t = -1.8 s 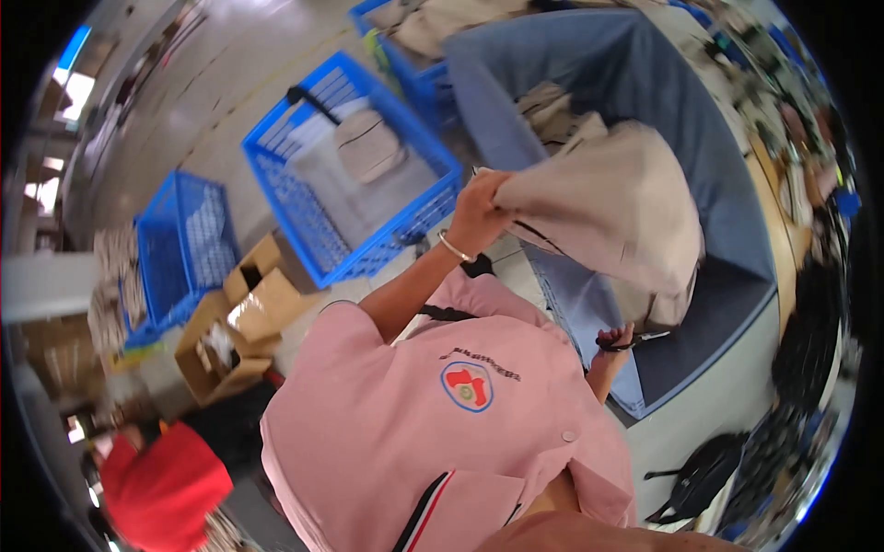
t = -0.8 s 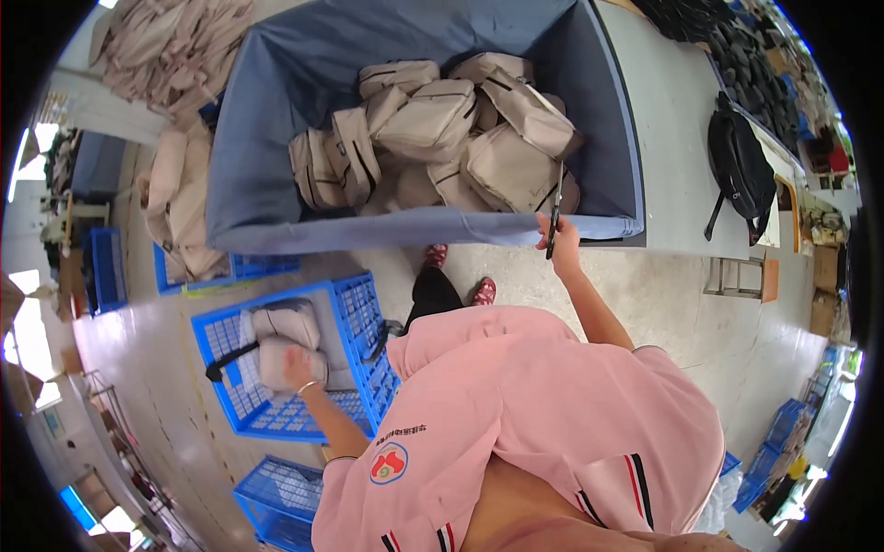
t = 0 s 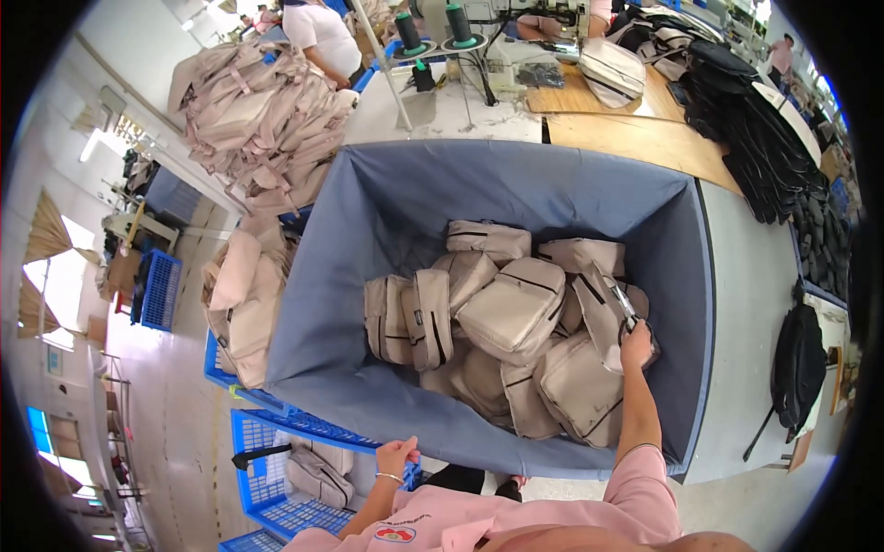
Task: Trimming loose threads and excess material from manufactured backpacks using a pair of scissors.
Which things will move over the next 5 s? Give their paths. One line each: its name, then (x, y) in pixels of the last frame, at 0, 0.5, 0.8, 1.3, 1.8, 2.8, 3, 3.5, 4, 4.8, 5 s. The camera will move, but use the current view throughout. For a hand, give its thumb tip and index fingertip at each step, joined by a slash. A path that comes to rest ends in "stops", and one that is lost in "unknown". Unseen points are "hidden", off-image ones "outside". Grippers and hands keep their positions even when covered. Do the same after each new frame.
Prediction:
black-handled scissors: (626, 312) (634, 329) (580, 464) (523, 523) (632, 467) (586, 516) (586, 514) (584, 512) (586, 510) (585, 494) (594, 487)
beige backpack: (608, 312) (622, 331) (590, 428) (574, 446) (533, 468) (533, 472) (534, 471) (532, 469) (533, 468) (527, 461) (527, 458)
left hand: (414, 438)/(415, 447) (484, 401)/(489, 402) (550, 420)/(568, 420) (519, 480)/(512, 486) (469, 492)/(465, 493) (485, 475)/(476, 450) (486, 477)/(477, 452) (487, 477)/(479, 451) (487, 476)/(478, 451) (467, 466)/(461, 449) (447, 481)/(452, 465)
right hand: (628, 333)/(638, 326) (645, 338)/(643, 334) (603, 466)/(605, 463) (536, 526)/(542, 525) (609, 476)/(616, 479) (569, 524)/(595, 523) (569, 521)/(593, 522) (569, 517)/(587, 523) (570, 517)/(593, 518) (573, 503)/(583, 507) (579, 495)/(588, 500)

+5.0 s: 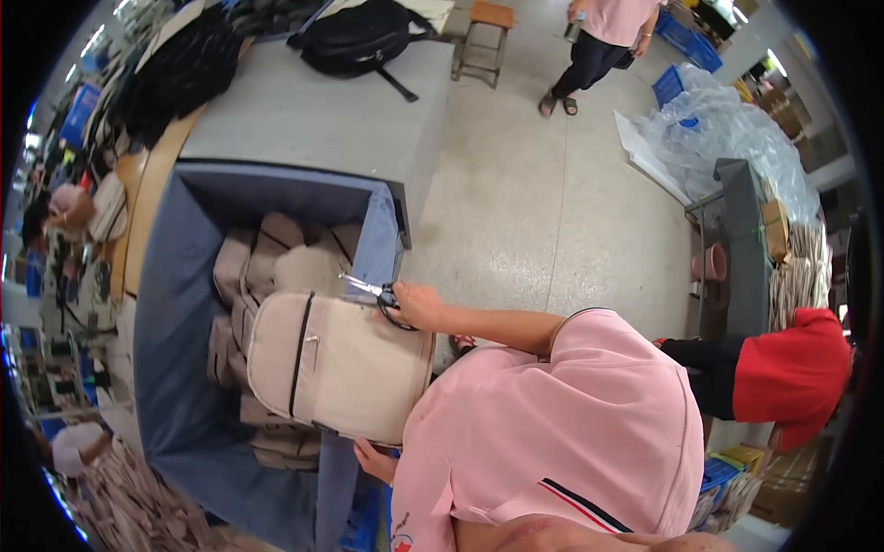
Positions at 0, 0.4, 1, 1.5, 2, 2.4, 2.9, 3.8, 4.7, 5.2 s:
black-handled scissors: (381, 294) (395, 319) (381, 287) (389, 318) (368, 328) (368, 331) (372, 332) (392, 325) (377, 273) (399, 280)
beige backpack: (341, 364) (316, 363) (300, 389) (323, 376) (323, 376) (320, 376) (320, 377) (333, 376) (282, 410) (353, 358)
left hand: (364, 437)/(352, 430) (316, 451)/(311, 447) (267, 369)/(266, 364) (301, 314)/(302, 313) (298, 322)/(301, 322) (298, 323)/(299, 323) (300, 326)/(302, 326) (262, 344)/(262, 344) (288, 457)/(270, 453) (421, 387)/(417, 386)
right hand: (385, 310)/(402, 295) (389, 320)/(403, 320) (371, 304)/(375, 304) (389, 336)/(399, 311) (372, 349)/(385, 323) (371, 354)/(391, 331) (374, 354)/(388, 328) (390, 342)/(410, 337) (368, 282)/(369, 286) (395, 298)/(407, 292)

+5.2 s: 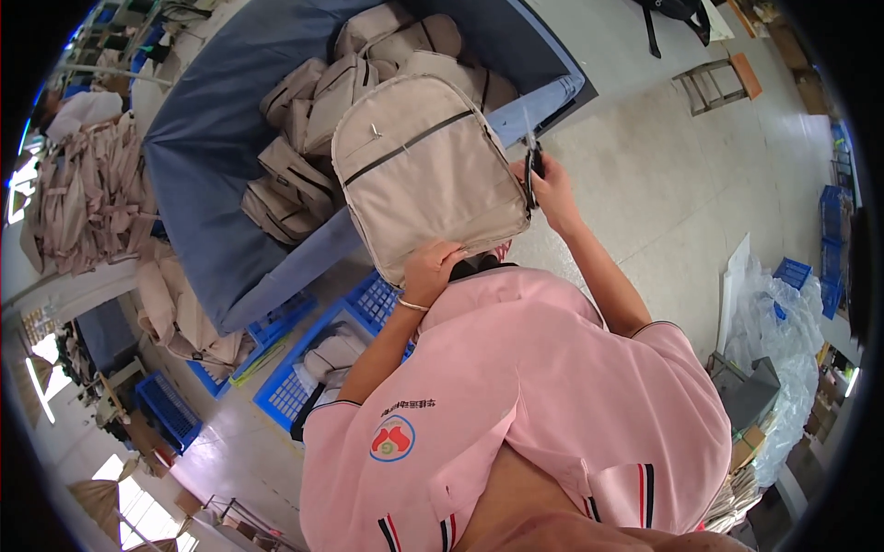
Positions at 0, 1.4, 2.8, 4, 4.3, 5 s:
black-handled scissors: (532, 155) (521, 174) (513, 169) (462, 163) (469, 178) (444, 170)
beige backpack: (430, 177) (433, 177) (432, 176) (356, 192) (364, 188) (363, 191)
left hand: (463, 255)/(459, 250) (381, 216)/(377, 218) (378, 224)/(373, 224) (350, 134)/(349, 131) (369, 129)/(371, 128) (365, 126)/(367, 125)
right hand: (516, 164)/(526, 170) (511, 190)/(543, 179) (503, 183)/(533, 185) (453, 177)/(471, 169) (462, 194)/(482, 166) (439, 194)/(464, 178)

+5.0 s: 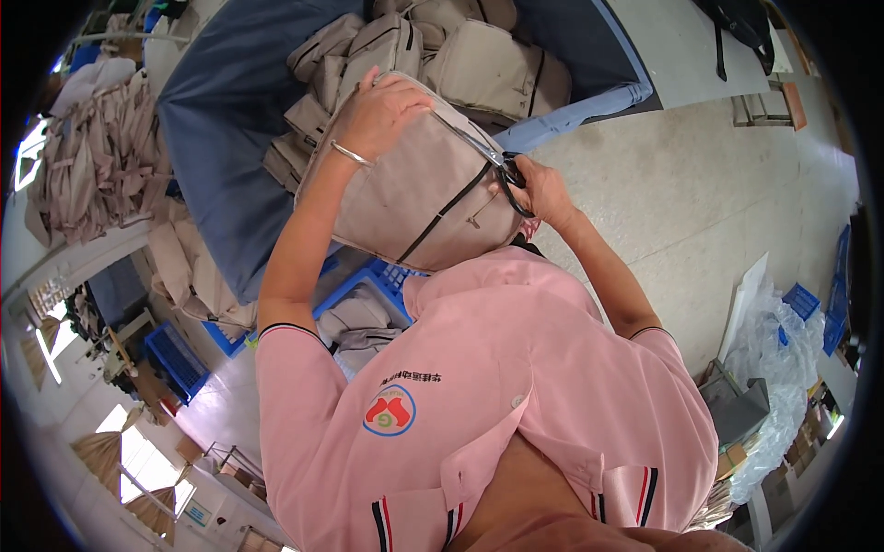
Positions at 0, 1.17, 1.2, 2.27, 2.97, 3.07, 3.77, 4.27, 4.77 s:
black-handled scissors: (500, 164) (485, 156) (485, 156) (518, 162) (531, 162) (514, 153) (583, 184) (594, 233) (617, 253)
beige backpack: (414, 179) (405, 176) (405, 176) (406, 177) (355, 367) (357, 361) hidden hidden hidden
beige backpack: (497, 72) (497, 72) (497, 72) (497, 72) (497, 72) (497, 72) (497, 72) (495, 65) (472, 28)
left hand: (425, 111)/(425, 108) (419, 106)/(420, 105) (419, 106)/(420, 105) (401, 239)/(394, 234) (378, 398)/(384, 396) (384, 387)/(386, 394) (481, 122)/(479, 136) (489, 106)/(484, 107) (400, 66)/(404, 62)
right hand: (493, 190)/(519, 174) (477, 177)/(505, 161) (477, 178)/(506, 161) (496, 156)/(502, 163) (516, 163)/(515, 168) (507, 163)/(509, 169) (570, 183)/(565, 196) (584, 227)/(576, 240) (609, 247)/(600, 264)

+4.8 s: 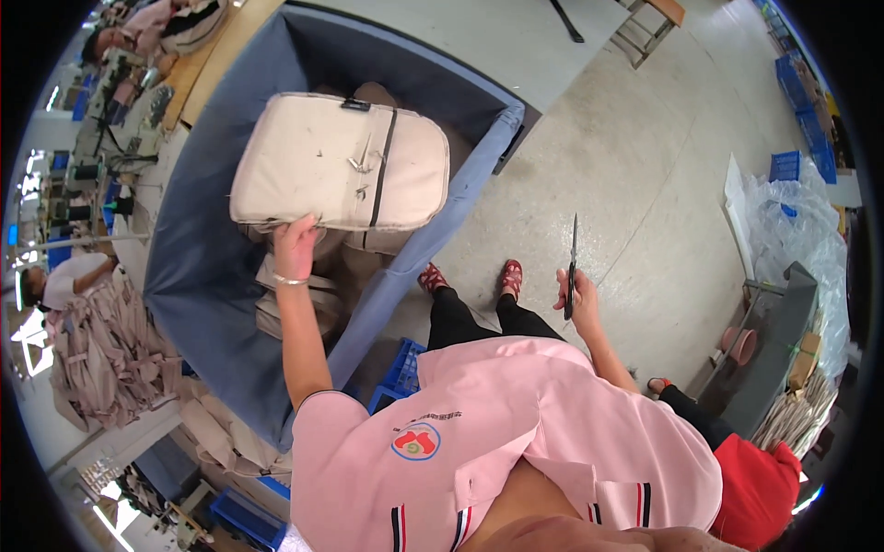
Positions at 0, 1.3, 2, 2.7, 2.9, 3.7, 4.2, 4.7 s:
black-handled scissors: (572, 270) (530, 231) (504, 230) (555, 190) (541, 169) (470, 216) (456, 214) (494, 216)
beige backpack: (341, 161) (432, 226) (430, 226) (409, 232) (392, 287) (395, 266) stops
left hand: (309, 218)/(310, 213) (364, 238)/(354, 233) (366, 241)/(358, 235) (329, 287)/(331, 284) (330, 269)/(323, 264) (384, 200)/(381, 198) (383, 201)/(380, 198) (291, 237)/(296, 239)
right hand: (560, 271)/(564, 288) (515, 241)/(531, 235) (495, 248)/(518, 245) (543, 192)/(532, 195) (527, 176)/(516, 171) (473, 235)/(488, 206) (462, 232)/(476, 212) (477, 224)/(497, 229)

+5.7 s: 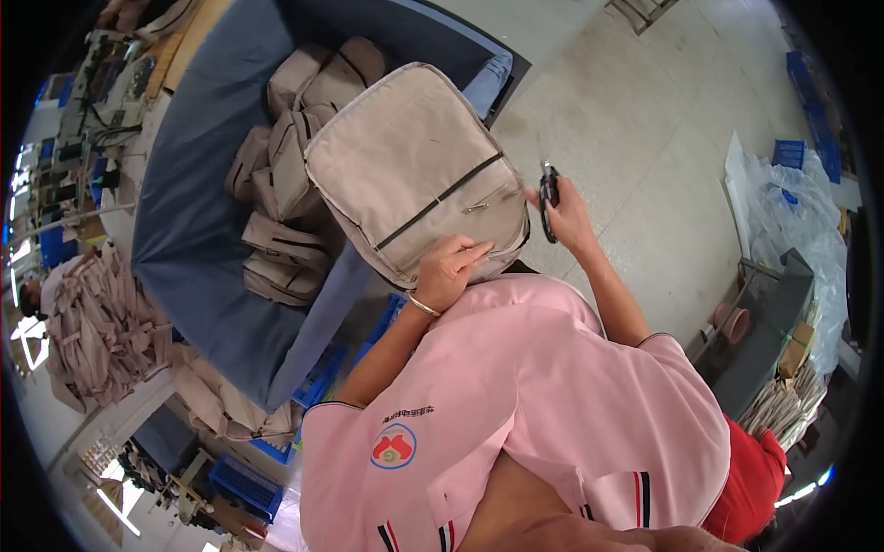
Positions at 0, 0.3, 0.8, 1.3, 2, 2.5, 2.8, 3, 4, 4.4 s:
black-handled scissors: (547, 189) (525, 181) (511, 172) (508, 172) (506, 144) (476, 197) (468, 156) (406, 171) (451, 150) (460, 184)
beige backpack: (416, 172) (418, 173) (417, 172) (415, 173) (406, 187) (384, 206) (346, 245) (342, 301) (375, 224) (374, 224)
left hand: (482, 263)/(491, 245) (483, 267)/(492, 249) (483, 267)/(491, 249) (479, 268)/(488, 250) (467, 278)/(468, 265) (370, 295)/(371, 295) (324, 340)/(322, 341) (260, 352)/(258, 347) (302, 143)/(300, 141) (302, 143)/(303, 140)
right hand: (528, 190)/(549, 191) (510, 193)/(537, 189) (496, 183)/(528, 188) (494, 182)/(525, 184) (485, 161)/(503, 166) (462, 210)/(470, 205) (457, 170)/(459, 153) (412, 184)/(400, 158) (441, 175)/(458, 170) (456, 210)/(481, 179)

